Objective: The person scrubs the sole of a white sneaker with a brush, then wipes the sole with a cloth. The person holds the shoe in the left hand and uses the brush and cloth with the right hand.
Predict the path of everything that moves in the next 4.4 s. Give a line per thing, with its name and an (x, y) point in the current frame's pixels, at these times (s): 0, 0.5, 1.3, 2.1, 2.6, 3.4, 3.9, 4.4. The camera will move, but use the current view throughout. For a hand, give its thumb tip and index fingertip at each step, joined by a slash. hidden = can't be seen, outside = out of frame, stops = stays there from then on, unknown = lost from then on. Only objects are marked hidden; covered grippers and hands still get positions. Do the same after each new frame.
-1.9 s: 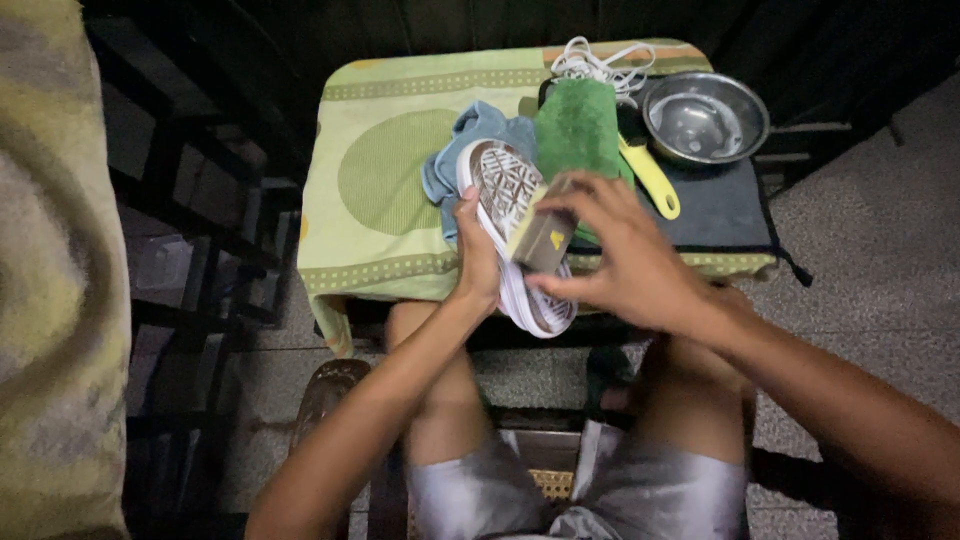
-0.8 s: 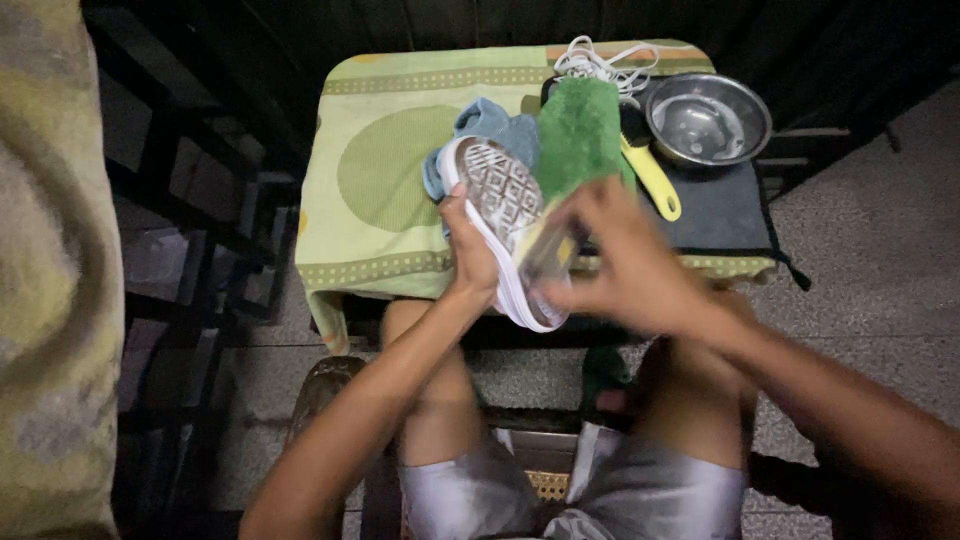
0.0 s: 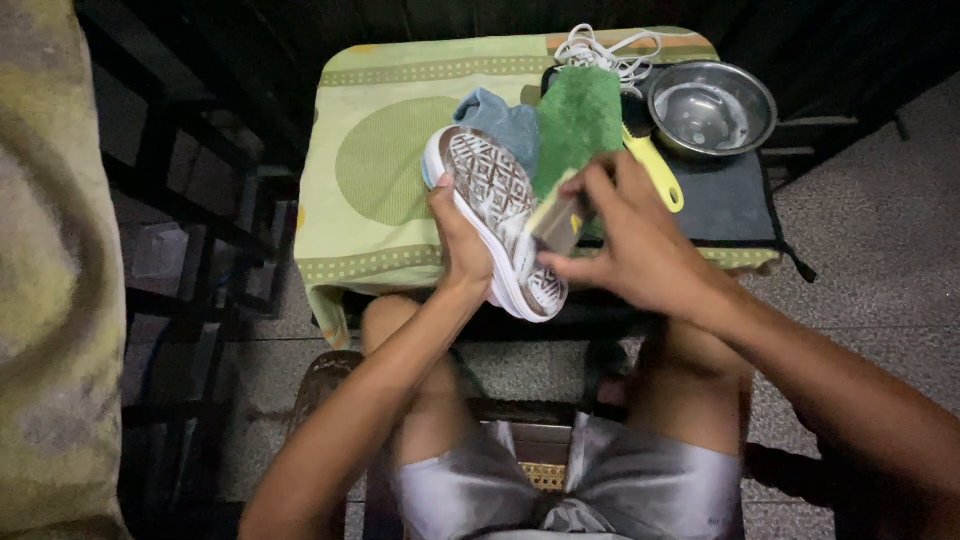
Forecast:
wooden block scrub brush: (555, 225) (543, 266) (533, 308) (548, 297) (563, 256) (553, 243) (532, 295) (551, 232)
left hand: (459, 173)/(484, 147) (441, 167)/(472, 144) (436, 156)/(473, 145) (427, 148)/(468, 142) (430, 155)/(470, 148) (449, 159)/(483, 158) (455, 158)/(487, 154) (465, 158)/(490, 150)
right hand: (548, 266)/(565, 192) (537, 315)/(540, 238) (538, 366)/(531, 282) (550, 350)/(549, 270) (558, 309)/(573, 221) (544, 290)/(560, 214) (534, 356)/(527, 270) (545, 286)/(558, 209)

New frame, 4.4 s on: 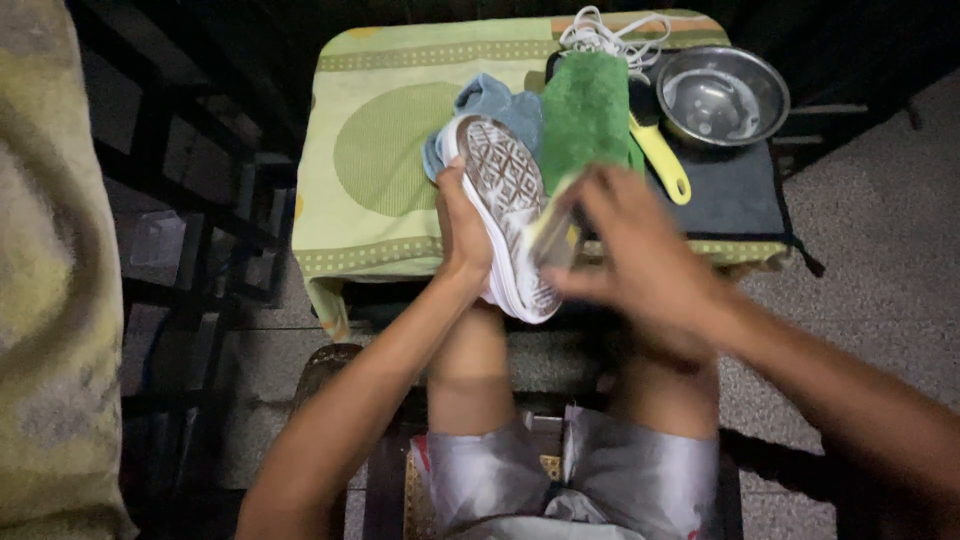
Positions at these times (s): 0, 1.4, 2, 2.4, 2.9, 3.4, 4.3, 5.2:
white sneaker with brown sole: (504, 214) (534, 233) (538, 237) (541, 245) (549, 252) (543, 255) stops
wooden block scrub brush: (555, 228) (582, 182) (594, 169) (578, 193) (603, 160) (572, 223) (585, 202) (600, 178)
left hand: (468, 151)/(493, 142) (500, 177)/(531, 178) (515, 187)/(532, 223) (517, 191)/(527, 232) (540, 200)/(550, 235) (529, 193)/(538, 238) (534, 195)/(540, 240) (543, 193)/(542, 237)
right hand: (548, 283)/(563, 205) (563, 235)/(588, 159) (570, 222)/(600, 142) (560, 247)/(589, 162) (578, 213)/(612, 136) (558, 284)/(571, 194) (574, 255)/(586, 170) (584, 236)/(606, 158)

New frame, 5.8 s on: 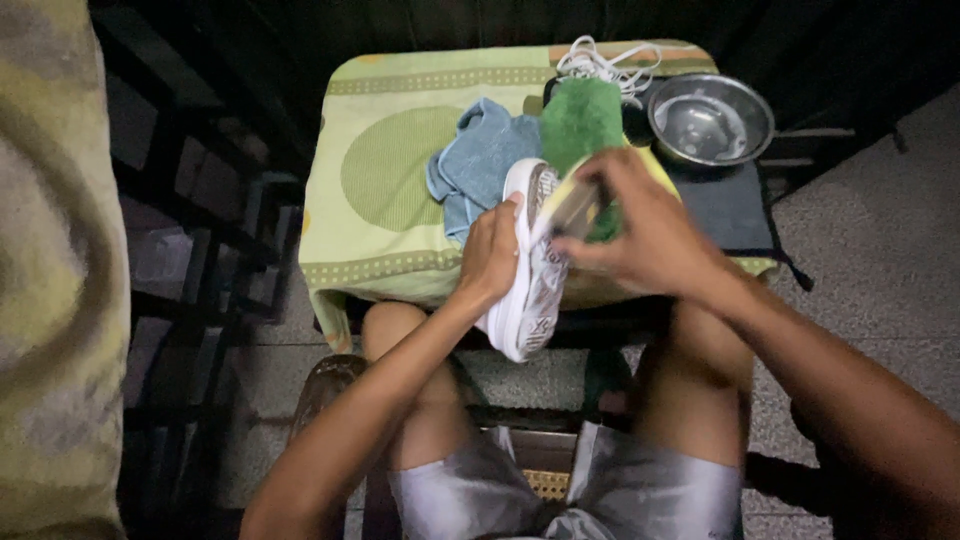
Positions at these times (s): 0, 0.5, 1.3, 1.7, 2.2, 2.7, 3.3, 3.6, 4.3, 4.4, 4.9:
white sneaker with brown sole: (531, 261) (485, 224) (509, 238) (527, 298) (552, 280) (499, 239) (531, 275) (522, 264) (493, 226) (520, 254) (521, 228)
wooden block scrub brush: (569, 207) (580, 150) (570, 165) stops
blue cloth: (478, 162) (478, 162) (524, 38) (485, 201) (537, 159) (564, 318) (558, 202) (523, 270) (573, 238) (575, 215) (512, 261)
left hand: (507, 198)/(525, 245) (427, 149)/(499, 141) (463, 165)/(526, 157) (496, 184)/(549, 178) (538, 183)/(550, 190) (464, 155)/(504, 160) (516, 189)/(530, 189) (518, 192)/(534, 196) (487, 150)/(506, 162) (505, 172)/(517, 169) (493, 156)/(505, 189)
right hand: (557, 252)/(577, 177) (580, 165)/(575, 125) outside (515, 263)/(487, 208) (562, 174)/(547, 127) (583, 354)/(573, 324) (574, 217)/(583, 172) (533, 289)/(549, 249) (572, 222)/(587, 203) (562, 196)/(578, 170) (505, 293)/(514, 268)

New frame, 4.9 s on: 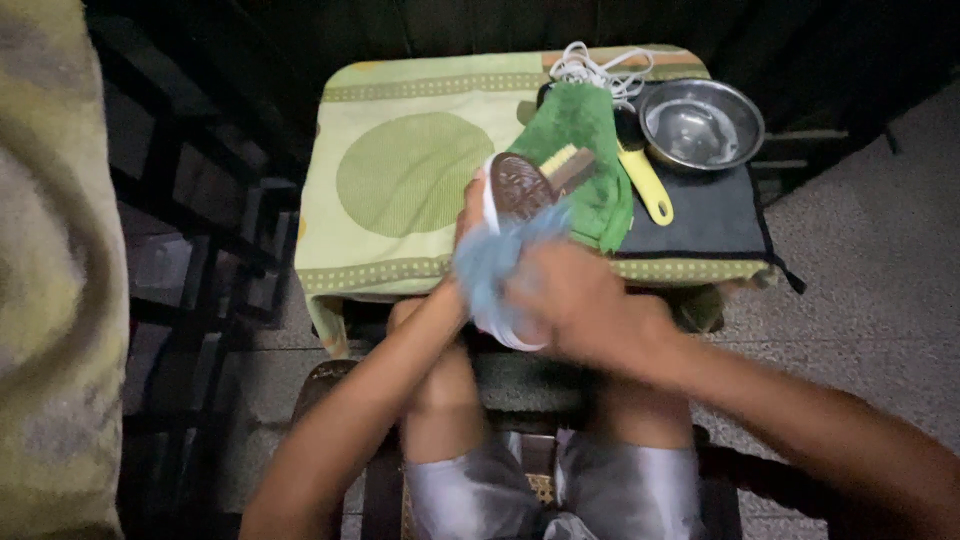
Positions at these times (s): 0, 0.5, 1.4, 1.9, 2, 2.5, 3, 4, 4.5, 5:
white sneaker with brown sole: (514, 233) (509, 228) (506, 257) (507, 263) (512, 263) (526, 264) (529, 266) (522, 257) (517, 252) (530, 261)
blue cloth: (502, 267) (493, 285) (488, 248) (497, 219) (504, 205) (546, 223) (566, 198) (568, 223) (574, 252) (580, 232)
left hand: (486, 162)/(500, 194) (468, 171)/(497, 190) (496, 175)/(523, 179) (523, 186)/(546, 185) (519, 186)/(543, 185) (496, 195)/(524, 187) (510, 193)/(531, 189) (505, 192)/(518, 195) (491, 187)/(512, 186) (509, 188)/(521, 179)
right hand: (499, 298)/(508, 272) (505, 345)/(511, 309) (497, 293)/(489, 266) (515, 272)/(500, 240) (522, 251)/(518, 222) (541, 210)/(549, 187) (564, 180)/(570, 161) (554, 215)/(557, 190) (558, 214)/(559, 176) (557, 204)/(543, 162)

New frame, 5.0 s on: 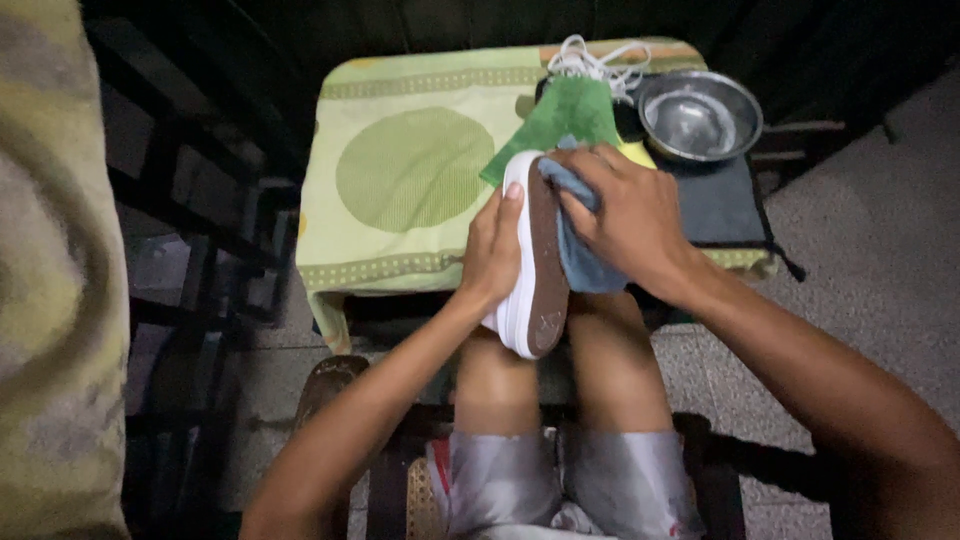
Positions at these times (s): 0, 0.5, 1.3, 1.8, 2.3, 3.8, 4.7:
white sneaker with brown sole: (533, 255) (529, 261) (518, 252) (516, 248) (531, 264) (520, 257) (460, 211)
blue cloth: (582, 225) (570, 232) (571, 247) (564, 252) (578, 222) (587, 207) (490, 252)
left hand: (511, 182)/(522, 174) (509, 184)/(533, 193) (500, 178)/(525, 175) (490, 175)/(509, 167) (520, 186)/(555, 190) (513, 172)/(541, 177) (409, 135)/(440, 153)
right hand: (559, 197)/(544, 156) (547, 220)/(546, 189) (538, 215)/(545, 195) (533, 227)/(541, 215) (552, 198)/(566, 181) (557, 173)/(565, 160) (494, 308)/(487, 257)

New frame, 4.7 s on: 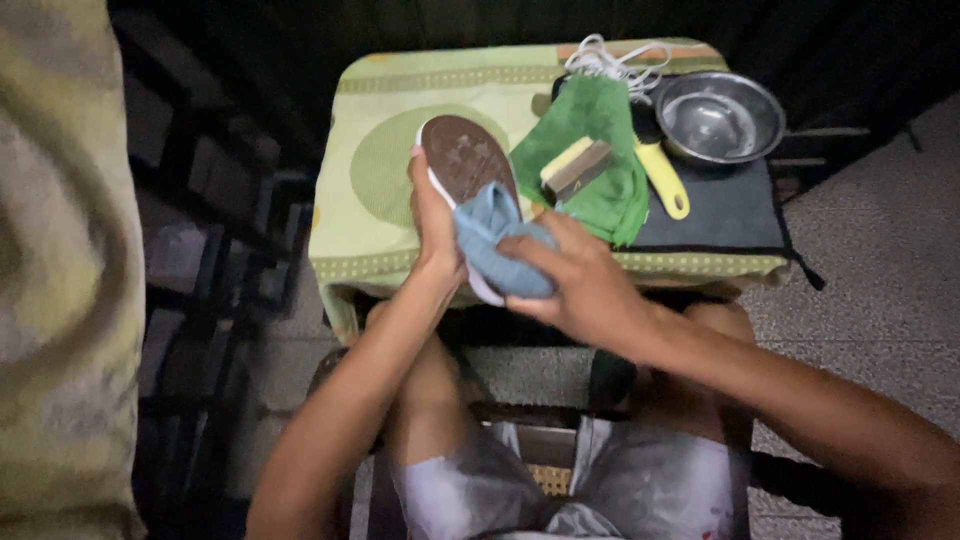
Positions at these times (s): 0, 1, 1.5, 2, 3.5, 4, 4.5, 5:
white sneaker with brown sole: (473, 202) (500, 224) (497, 219) (514, 230) (516, 235) (501, 225) (517, 238) (512, 234)
blue cloth: (501, 245) (520, 223) (494, 269) (511, 250) (518, 244) (492, 286) (527, 221) (497, 279)
left hand: (424, 124)/(454, 143) (449, 152)/(479, 167) (449, 163)/(478, 186) (472, 165)/(501, 198) (457, 156)/(486, 163) (460, 145)/(474, 152) (478, 148)/(518, 167) (473, 141)/(499, 167)
right hand: (503, 301)/(498, 249) (529, 271)/(522, 212) (497, 314)/(497, 274) (505, 296)/(507, 250) (517, 284)/(521, 231) (503, 331)/(492, 280) (537, 258)/(536, 206) (511, 301)/(509, 267)

